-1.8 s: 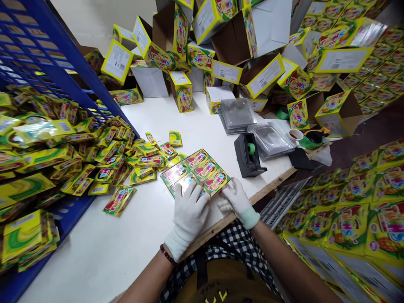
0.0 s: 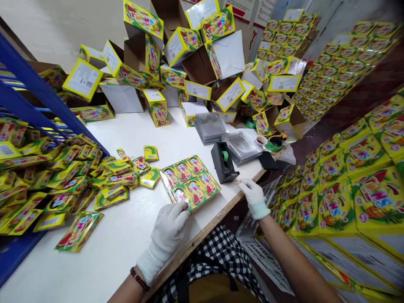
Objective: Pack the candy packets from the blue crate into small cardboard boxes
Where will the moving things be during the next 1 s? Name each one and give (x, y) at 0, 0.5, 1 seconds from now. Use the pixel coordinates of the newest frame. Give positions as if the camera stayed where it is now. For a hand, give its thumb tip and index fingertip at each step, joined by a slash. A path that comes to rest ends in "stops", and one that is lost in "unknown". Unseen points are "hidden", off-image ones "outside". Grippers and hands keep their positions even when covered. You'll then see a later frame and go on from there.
left hand: (183, 214)/(188, 215) (183, 215)/(188, 215) (199, 209)/(194, 210)
right hand: (238, 181)/(238, 184) (218, 200)/(218, 203) (199, 212)/(202, 216)

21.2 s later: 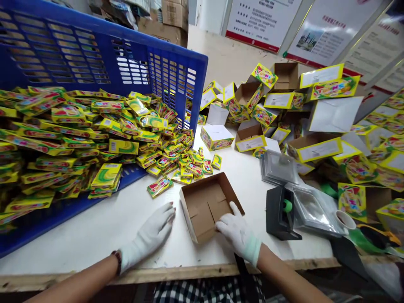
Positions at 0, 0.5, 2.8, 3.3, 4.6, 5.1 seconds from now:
open yellow cardboard box: (211, 206) (235, 222) (227, 229) stops
yellow candy packet: (196, 196) (196, 201) (210, 248) stops
yellow candy packet: hidden hidden hidden (186, 180) (189, 177) (233, 232)
left hand: (169, 222)/(176, 213) (195, 205)/(194, 198) unknown
right hand: (226, 233)/(219, 234) (235, 253)/(230, 252) (216, 203)/(211, 205) (219, 212)/(213, 209) (215, 215)/(206, 210) (234, 225)/(230, 223)

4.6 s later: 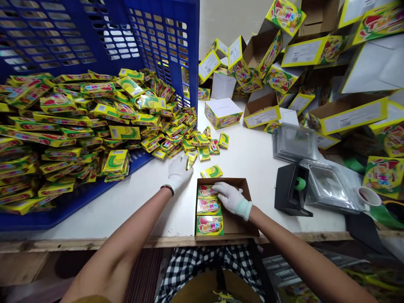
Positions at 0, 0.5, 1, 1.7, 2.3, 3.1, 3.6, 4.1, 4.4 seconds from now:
yellow candy packet: (191, 159) (236, 212) (233, 225) (236, 224) (236, 224) (236, 224) (236, 224) hidden hidden
yellow candy packet: (211, 172) (211, 172) (216, 172) (217, 156) (232, 205) (234, 205) (234, 205) hidden hidden
yellow candy packet: (204, 153) (204, 153) (204, 153) (205, 152) (206, 152) (233, 178) (228, 190) (225, 193) hidden
left hand: (195, 166)/(192, 158) (217, 201)/(218, 190) (214, 169)/(210, 164) (216, 160)/(216, 153) (208, 148)/(209, 136) (218, 174)/(219, 168) (228, 232)/(225, 222) (226, 232)/(222, 223) (220, 200)/(224, 197)
right hand: (220, 194)/(211, 190) (237, 204)/(234, 202) (236, 224)/(230, 216) (235, 163)/(232, 165) (238, 200)/(236, 195) (243, 172)/(239, 168) (240, 188)/(234, 186) (236, 197)/(228, 192) (230, 204)/(220, 196)

